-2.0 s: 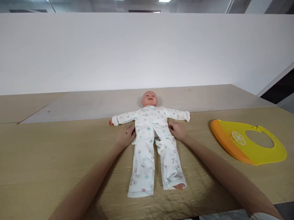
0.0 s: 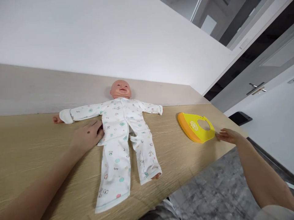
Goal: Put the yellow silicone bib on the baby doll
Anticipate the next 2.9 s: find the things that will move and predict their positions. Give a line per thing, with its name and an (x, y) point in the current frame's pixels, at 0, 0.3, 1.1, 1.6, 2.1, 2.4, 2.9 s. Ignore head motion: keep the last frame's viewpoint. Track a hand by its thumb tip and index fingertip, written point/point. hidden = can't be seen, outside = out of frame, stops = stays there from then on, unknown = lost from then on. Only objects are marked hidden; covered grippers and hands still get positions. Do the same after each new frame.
yellow silicone bib: (196, 127) (196, 127) (202, 111) (139, 93) (139, 109) (133, 106) (124, 106)
left hand: (102, 128)/(103, 125) (102, 128)/(103, 126) (101, 129)/(102, 130) (87, 96)/(106, 108) (110, 115)/(121, 104) (107, 86)/(108, 82) (111, 93)/(110, 95)
right hand: (220, 130)/(222, 130) (210, 124)/(209, 127) (219, 95)/(220, 91) (175, 50)/(176, 44) (150, 71)/(148, 66) (157, 69)/(151, 61) (136, 94)/(135, 81)

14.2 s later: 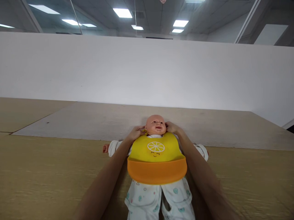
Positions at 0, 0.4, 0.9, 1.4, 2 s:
left hand: (147, 134)/(149, 129) (147, 134)/(147, 132) (144, 134)/(144, 133) (128, 151)/(130, 152) (106, 159)/(106, 161)
right hand: (162, 131)/(159, 129) (164, 130)/(160, 131) (169, 133)/(169, 133) (191, 161)/(183, 159) (228, 157)/(226, 159)

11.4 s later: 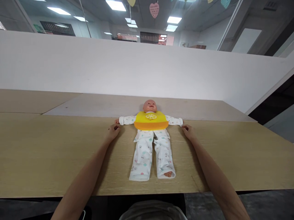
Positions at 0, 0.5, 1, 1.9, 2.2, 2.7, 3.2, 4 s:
left hand: (119, 129)/(120, 129) (119, 129)/(120, 129) (119, 129)/(120, 129) (119, 129)/(120, 129) (119, 128)/(120, 129) (119, 121)/(120, 124) unknown
right hand: (183, 128)/(181, 128) (183, 128)/(181, 128) (183, 128)/(181, 128) (183, 128)/(181, 128) (183, 128)/(181, 128) (178, 124)/(175, 123) (162, 109)/(162, 111) (156, 102)/(154, 105)

